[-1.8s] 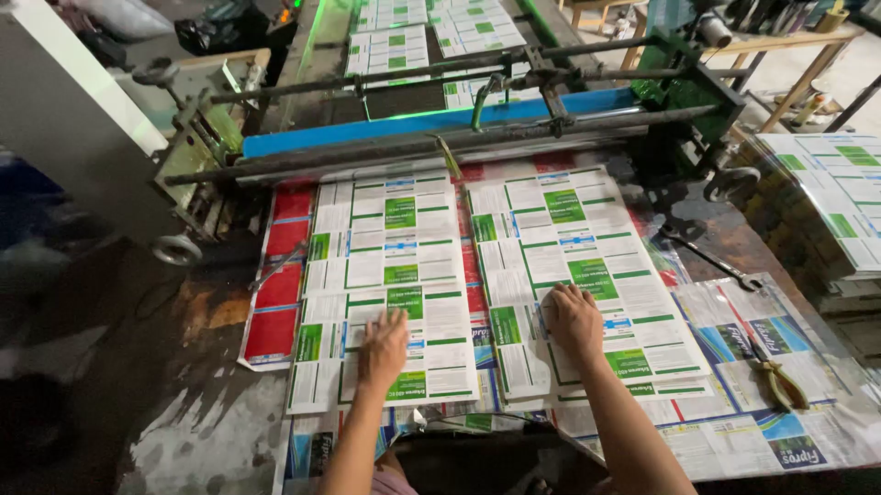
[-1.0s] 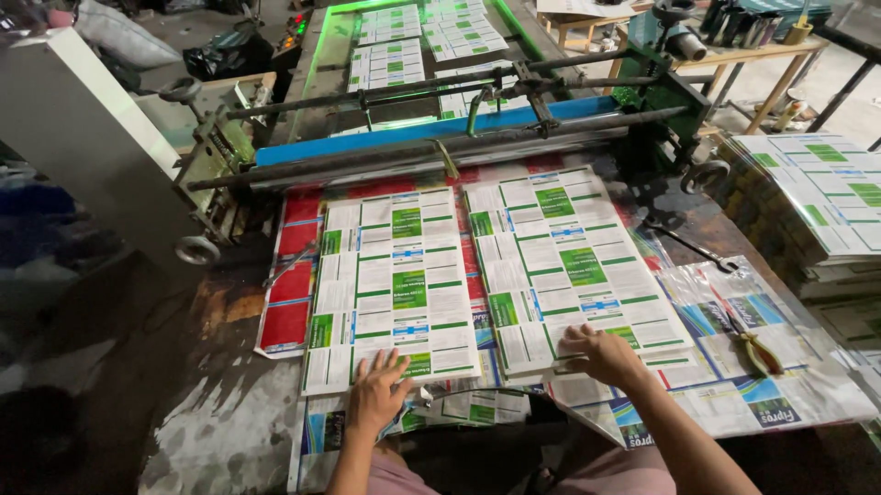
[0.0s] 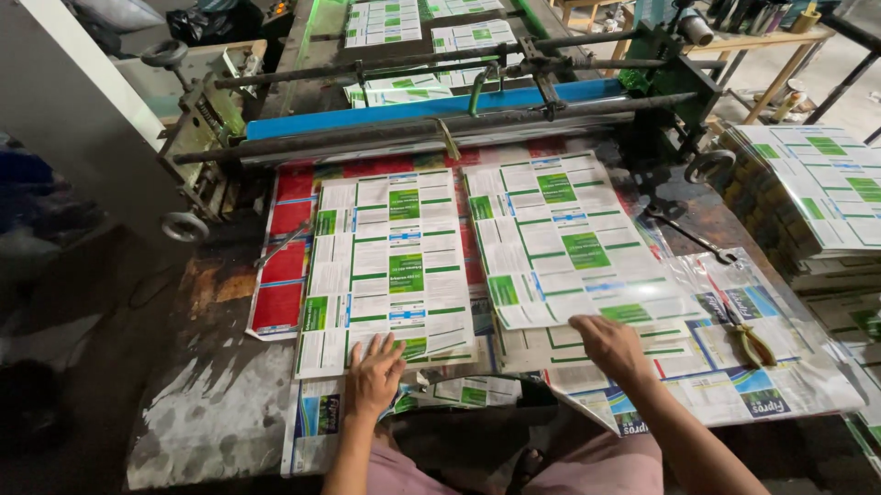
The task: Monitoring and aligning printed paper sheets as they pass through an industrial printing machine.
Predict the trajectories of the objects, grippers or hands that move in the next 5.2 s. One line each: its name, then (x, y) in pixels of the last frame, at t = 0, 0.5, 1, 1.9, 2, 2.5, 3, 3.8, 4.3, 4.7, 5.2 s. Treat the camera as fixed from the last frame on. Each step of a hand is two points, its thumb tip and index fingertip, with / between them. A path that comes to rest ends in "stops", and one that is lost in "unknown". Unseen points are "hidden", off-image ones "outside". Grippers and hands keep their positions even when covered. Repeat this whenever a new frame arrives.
green and white printed sheet: (567, 242) (566, 246) (575, 241) (549, 200) (543, 188) (535, 157) hidden hidden hidden hidden hidden
green and white printed sheet: (387, 268) (387, 268) (387, 268) (387, 268) (387, 268) (406, 252) (398, 244) (388, 209) (388, 170) hidden hidden
green and white printed sheet: hidden hidden hidden (597, 209) (597, 209) (597, 209) (597, 209) (597, 209) (586, 250) (581, 265) (573, 255)
left hand: (405, 360)/(405, 341) (404, 361)/(405, 342) (405, 361)/(406, 343) (405, 359)/(406, 342) (403, 359)/(405, 343) (391, 349)/(394, 352) (388, 351)/(403, 330) (422, 319)/(416, 296) (413, 367)/(404, 338) stops
right hand: (579, 325)/(570, 321) (561, 340)/(563, 326) (587, 312)/(561, 312) (540, 283)/(527, 261) (544, 281)/(531, 254) (542, 283)/(536, 267) (543, 287)/(546, 271) (542, 284)/(543, 267) (583, 367)/(559, 333) (572, 344)/(565, 349) (587, 347)/(563, 336)

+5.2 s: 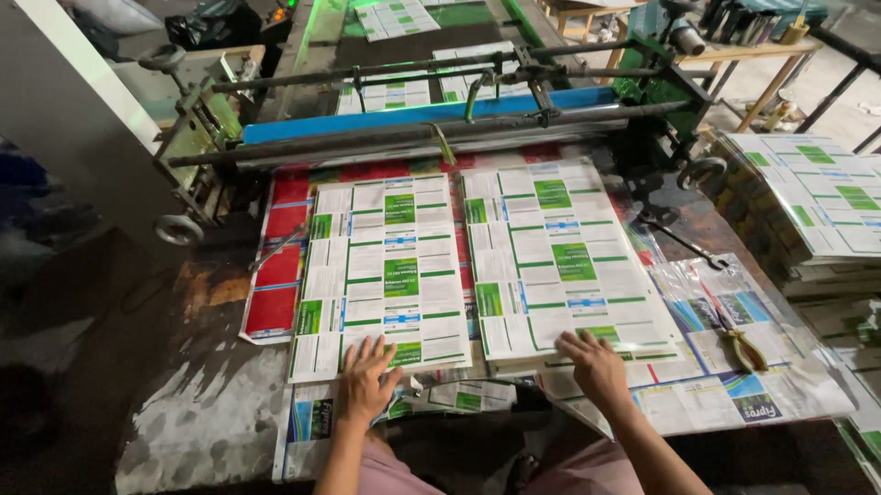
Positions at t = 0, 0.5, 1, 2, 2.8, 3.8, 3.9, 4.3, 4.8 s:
green and white printed sheet: (562, 258) (543, 211) (530, 172) hidden hidden hidden hidden hidden hidden
green and white printed sheet: (383, 272) (383, 272) (397, 245) (384, 219) (383, 173) hidden hidden hidden hidden
green and white printed sheet: hidden (567, 242) (567, 242) (567, 242) (567, 242) (565, 256) (563, 240) (552, 237) (536, 195)
left hand: (401, 367)/(396, 344) (401, 366)/(397, 344) (391, 355)/(395, 343) (380, 301)/(391, 288) (396, 368)/(390, 341) (388, 360)/(390, 363) (386, 359)/(388, 360) stops
right hand: (578, 351)/(555, 340) (554, 289)/(539, 276) (552, 279)/(550, 267) (556, 279)/(551, 268) (564, 374)/(551, 324) (564, 334)/(562, 327) (572, 301)/(577, 304) (569, 330)/(549, 324) (543, 287)/(529, 258)

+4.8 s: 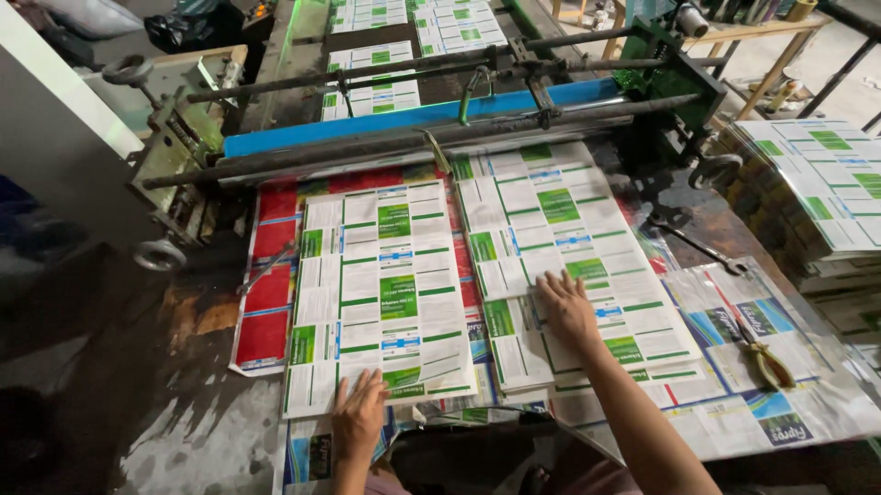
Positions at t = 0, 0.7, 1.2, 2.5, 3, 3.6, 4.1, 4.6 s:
green and white printed sheet: (542, 209) (530, 173) hidden hidden hidden hidden hidden hidden
green and white printed sheet: (379, 292) (378, 281) (379, 244) hidden hidden hidden hidden hidden
green and white printed sheet: (589, 337) (589, 337) (589, 337) (582, 266) (596, 218) hidden hidden hidden
green and white printed sheet: hidden hidden (383, 299) (383, 299) (383, 299) (383, 296) (368, 262) (366, 214)
left hand: (388, 391)/(388, 386) (366, 391)/(383, 367) (378, 330)/(385, 314) (411, 399)/(408, 388) unknown
right hand: (552, 305)/(536, 274) (554, 299)/(549, 281) (558, 300)/(548, 294) (569, 329)/(550, 321) (535, 297)/(527, 281) (540, 326)/(540, 317) (536, 325)/(539, 320) (551, 355)/(551, 344)

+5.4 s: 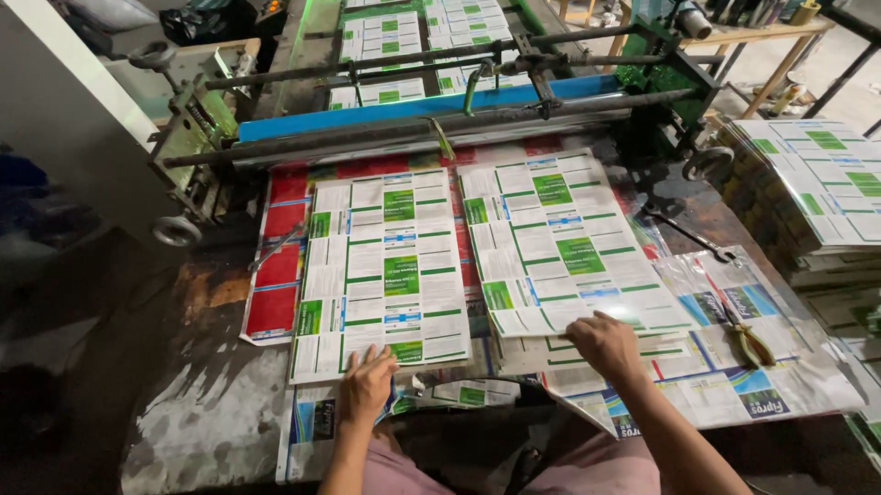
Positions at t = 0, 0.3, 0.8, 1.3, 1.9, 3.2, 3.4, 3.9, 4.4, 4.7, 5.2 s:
green and white printed sheet: (564, 247) (570, 255) (566, 248) (551, 207) (534, 165) hidden hidden hidden hidden hidden hidden
green and white printed sheet: (383, 269) (383, 269) (383, 269) (383, 269) (403, 236) (383, 182) hidden hidden hidden hidden hidden
green and white printed sheet: hidden hidden hidden (584, 247) (584, 247) (573, 257) (576, 252) (563, 234) (540, 188) (535, 169) hidden
green and white printed sheet: hidden hidden hidden hidden hidden (392, 271) (392, 271) (392, 271) (388, 267) (378, 252) (389, 253)
left hand: (393, 365)/(396, 364) (399, 365)/(399, 359) (396, 365)/(397, 358) (400, 365)/(400, 360) (377, 335)/(380, 339) (412, 371)/(407, 348) (401, 367)/(405, 352) (401, 371)/(403, 357) (394, 360)/(394, 363) (370, 316)/(379, 315) (381, 343)/(396, 329)
right hand: (561, 331)/(571, 338) (570, 348)/(570, 346) (573, 348)/(549, 338) (549, 287)/(531, 280) (549, 285)/(541, 258) (558, 396)/(547, 336) (573, 347)/(558, 346) (560, 333)/(544, 320) (552, 291)/(541, 262) (550, 279)/(548, 265) (549, 279)/(546, 265)

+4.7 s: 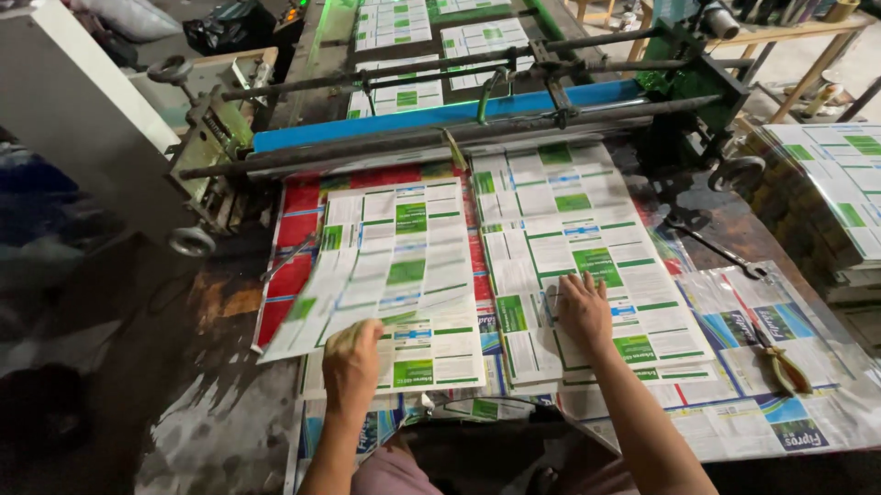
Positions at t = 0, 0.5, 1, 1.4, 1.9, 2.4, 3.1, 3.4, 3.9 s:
green and white printed sheet: (379, 272) (392, 270) (390, 232) (387, 203) hidden hidden hidden hidden hidden
green and white printed sheet: (592, 296) (592, 296) (592, 296) (592, 296) (584, 297) (568, 249) (545, 175) (545, 175) hidden
green and white printed sheet: hidden hidden (377, 371) (377, 371) (377, 371) (368, 313) (389, 267) (368, 281) (377, 260)
left hand: (374, 334)/(383, 333) (387, 359)/(403, 344) (392, 301)/(403, 288) (418, 391)/(407, 364) (403, 387)/(405, 370) (405, 382)/(403, 376) (393, 380)/(403, 366) (368, 349)/(382, 344) (389, 335)/(401, 325)
right hand: (562, 293)/(559, 278) (561, 292)/(558, 278) (557, 299)/(551, 292) (571, 390)/(568, 349) (592, 342)/(590, 347) (582, 339)/(563, 332) (566, 295)/(564, 280) stops

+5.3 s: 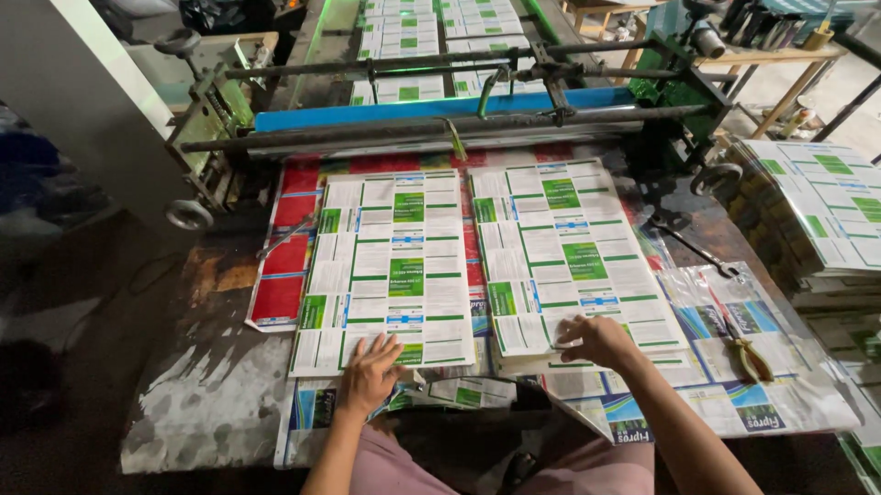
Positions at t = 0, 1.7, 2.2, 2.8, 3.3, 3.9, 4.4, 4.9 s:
green and white printed sheet: (571, 258) (542, 191) hidden hidden hidden hidden hidden hidden
smartphone in red case: hidden hidden hidden outside (473, 364) (482, 372) (461, 372) (271, 361)
right hand: (562, 360)/(558, 342) (517, 319)/(512, 292) (520, 354)/(515, 326) (489, 382)/(483, 357) (530, 367)/(467, 332) (524, 333)/(469, 342) (501, 333)/(459, 324) (555, 335)/(559, 318)

